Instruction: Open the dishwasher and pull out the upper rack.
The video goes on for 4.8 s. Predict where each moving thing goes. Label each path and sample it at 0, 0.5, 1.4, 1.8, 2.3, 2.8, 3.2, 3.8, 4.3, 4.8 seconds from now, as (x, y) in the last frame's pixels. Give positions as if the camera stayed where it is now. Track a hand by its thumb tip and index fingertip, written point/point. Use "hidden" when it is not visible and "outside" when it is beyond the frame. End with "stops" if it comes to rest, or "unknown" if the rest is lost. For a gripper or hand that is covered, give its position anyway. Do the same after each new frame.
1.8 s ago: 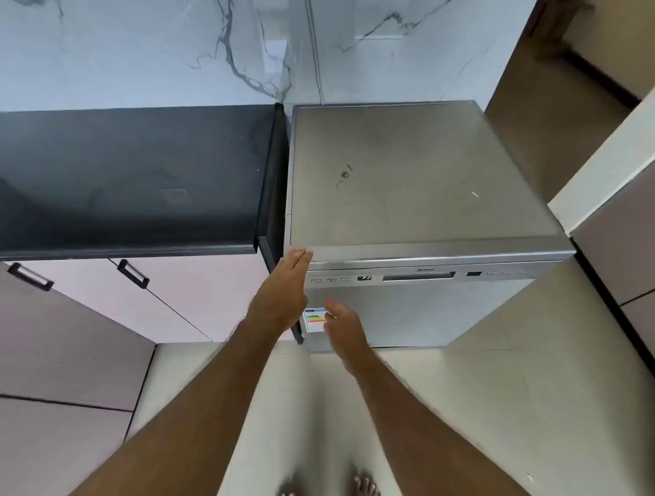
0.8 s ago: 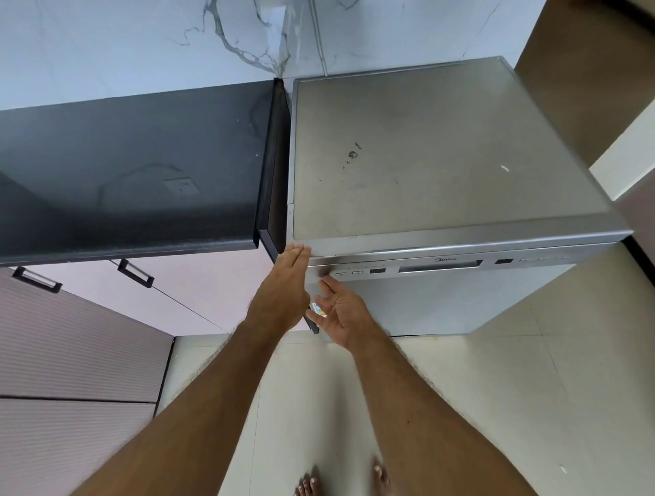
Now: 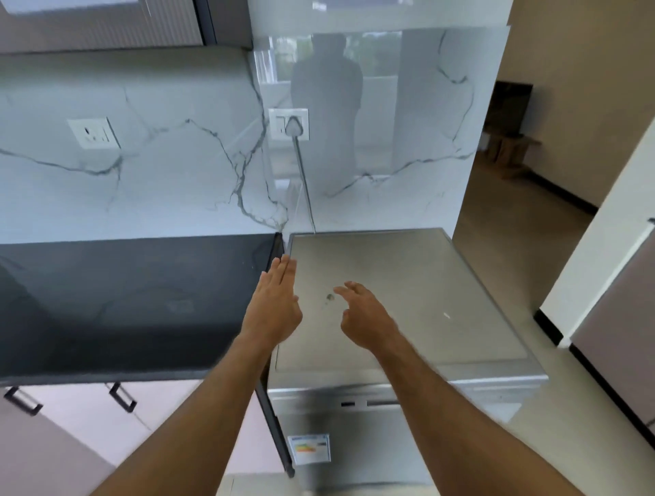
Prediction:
stainless steel dishwasher door: (379, 438) (379, 438) (379, 438) (379, 438) (379, 438) (379, 438) (379, 438) (398, 429) (396, 433) (403, 447)
left hand: (295, 291)/(286, 252) (285, 184)/(285, 151) (283, 146)/(281, 121) (297, 168)/(299, 137) (316, 254)/(327, 227) (354, 338)/(354, 307) (382, 402)/(385, 375) (379, 388)/(389, 389) (381, 389)/(386, 390) (388, 423)/(394, 428)
right hand: (352, 314)/(336, 286) (341, 242)/(333, 228) (332, 237)/(327, 226) (339, 236)/(333, 224) (372, 272)/(364, 259) (410, 327)/(397, 312) (417, 383)/(405, 377) (425, 393)/(415, 388) (422, 388)/(408, 389) (424, 424)/(412, 424)

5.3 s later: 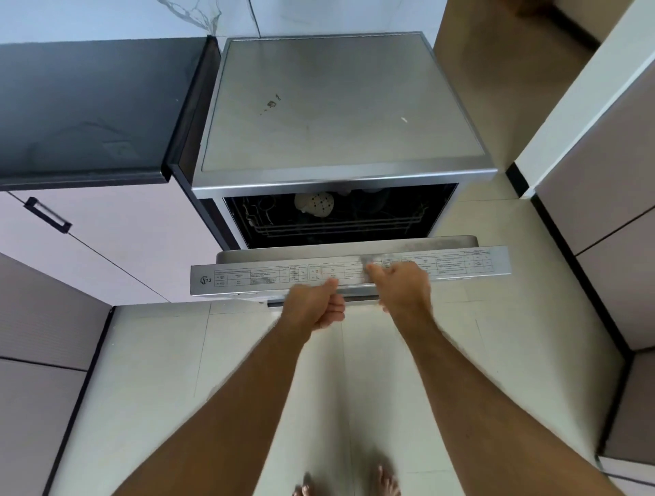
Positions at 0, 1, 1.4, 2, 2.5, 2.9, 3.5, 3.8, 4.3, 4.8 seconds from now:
stainless steel dishwasher door: (350, 274) (353, 337) (353, 374) (349, 392) (345, 384) (345, 379) stops
left hand: (335, 275)/(339, 297) (295, 332)/(302, 342) (307, 417)/(304, 405) outside/(312, 473) (324, 487)/(319, 468) (325, 488)/(320, 468) (335, 483)/(325, 451) (326, 458)/(318, 421) (317, 363)/(308, 329) (326, 266)/(320, 243)
right hand: (369, 263)/(380, 287) (382, 325)/(374, 322) (389, 411)/(378, 402) (376, 473)/(376, 462) outside/(373, 479) (368, 480)/(368, 461) (371, 487)/(369, 462) (373, 465)/(372, 438) (364, 362)/(361, 339) (369, 254)/(368, 234)

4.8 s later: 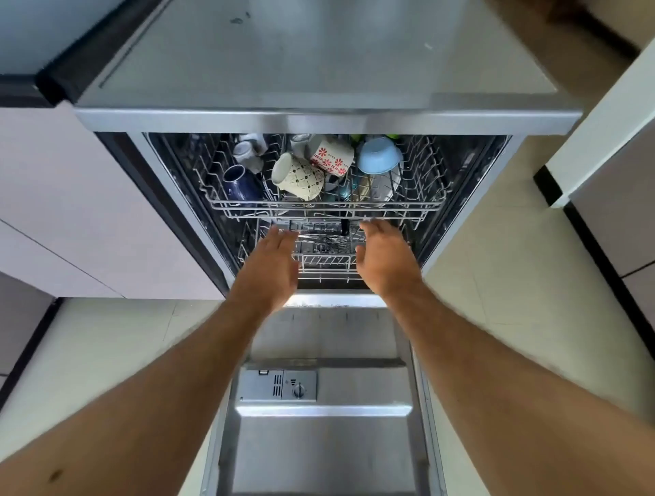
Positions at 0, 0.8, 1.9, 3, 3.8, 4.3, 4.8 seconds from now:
gray wire cup rack: (325, 176) (326, 170) (322, 227) (321, 300) (318, 354) (316, 355) (303, 337)
left hand: (299, 260)/(294, 224) (286, 198)/(290, 201) (274, 297)/(281, 297) (267, 402)/(274, 403) (252, 487)/(263, 489) (254, 493)/(262, 494) outside/(237, 467)
right hand: (363, 246)/(365, 218) (369, 212)/(366, 208) (384, 310)/(376, 305) (391, 419)/(388, 405) outside/(385, 481) outside/(383, 490) (365, 492)/(387, 488)

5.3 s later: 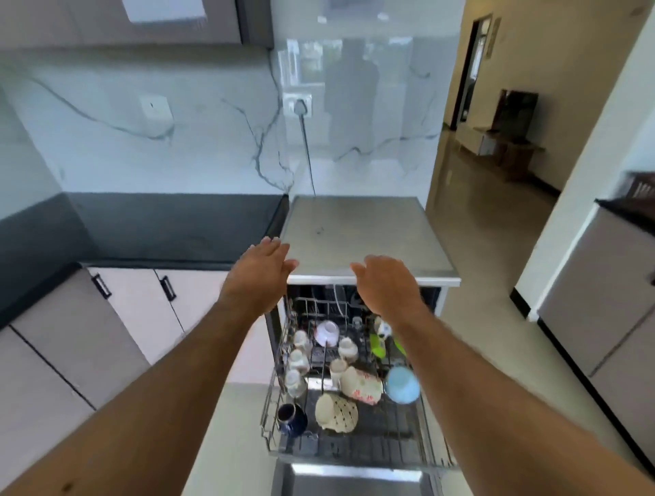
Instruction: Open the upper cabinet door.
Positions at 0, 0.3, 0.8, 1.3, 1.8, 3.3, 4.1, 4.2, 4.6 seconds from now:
brown cabinet door with paper drawing: (169, 23) (169, 23) (169, 23) (169, 23) (169, 23) outside outside outside outside
left hand: (291, 257)/(284, 239) (248, 158)/(231, 139) (114, 57)/(79, 25) outside outside (72, 53)/(62, 22) (58, 47)/(40, 3) (54, 46)/outside (62, 74)/(39, 19)
right hand: (355, 261)/(370, 272) (323, 168)/(337, 177) (235, 66)/(256, 81) (53, 15)/(88, 24) (59, 43)/(68, 26) (93, 46)/(76, 15) (64, 57)/(33, 18) (55, 51)/(21, 13) (94, 23)/outside

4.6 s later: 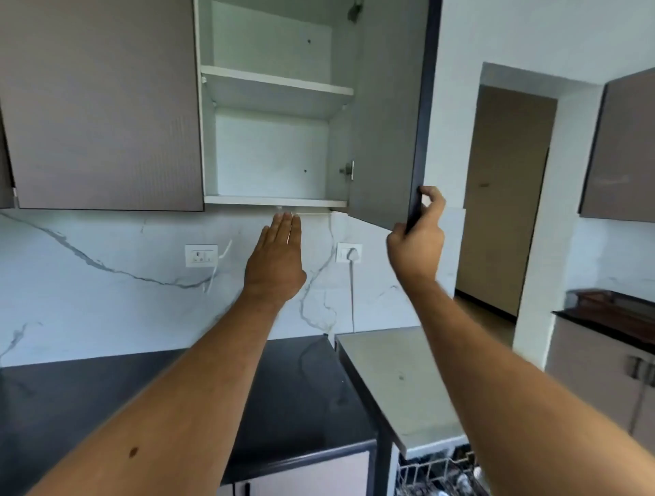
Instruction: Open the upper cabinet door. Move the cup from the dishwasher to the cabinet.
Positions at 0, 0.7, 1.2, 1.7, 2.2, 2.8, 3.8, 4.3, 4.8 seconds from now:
brown cabinet door with paper drawing: (391, 102) (433, 101) (432, 110) (431, 203) stops
left hand: (292, 259)/(292, 211) (378, 241)/(381, 198) (390, 239)/(398, 197) (407, 298)/(417, 253) (471, 463)/(475, 403) outside/(506, 448) outside outside outside
right hand: (407, 229)/(421, 192) (472, 225)/(481, 215) (476, 227)/(482, 225) (512, 300)/(531, 303) (571, 467)/(581, 463) outside outside outside outside

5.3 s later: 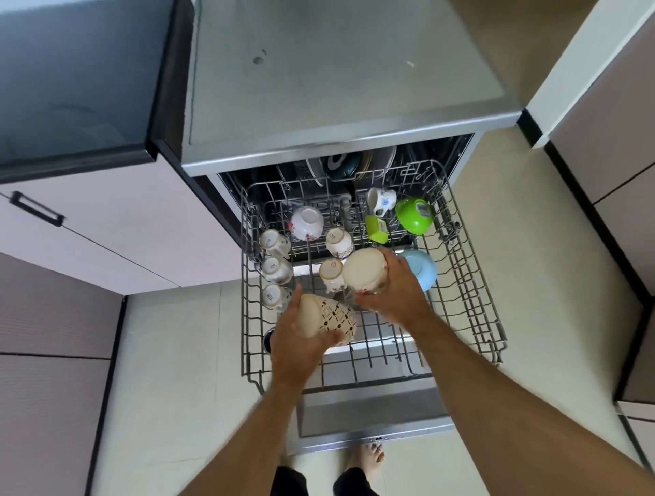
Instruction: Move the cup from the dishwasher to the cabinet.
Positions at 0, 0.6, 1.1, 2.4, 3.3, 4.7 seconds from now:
cream mug with black diamond pattern: (325, 319) (114, 250) outside hidden hidden hidden
white mug with red flowers: (367, 272) (242, 171) outside hidden hidden outside
left hand: (344, 332)/(303, 285) (135, 277)/(43, 206) outside unknown
right hand: (353, 300)/(375, 248) (190, 220)/(241, 132) outside unknown

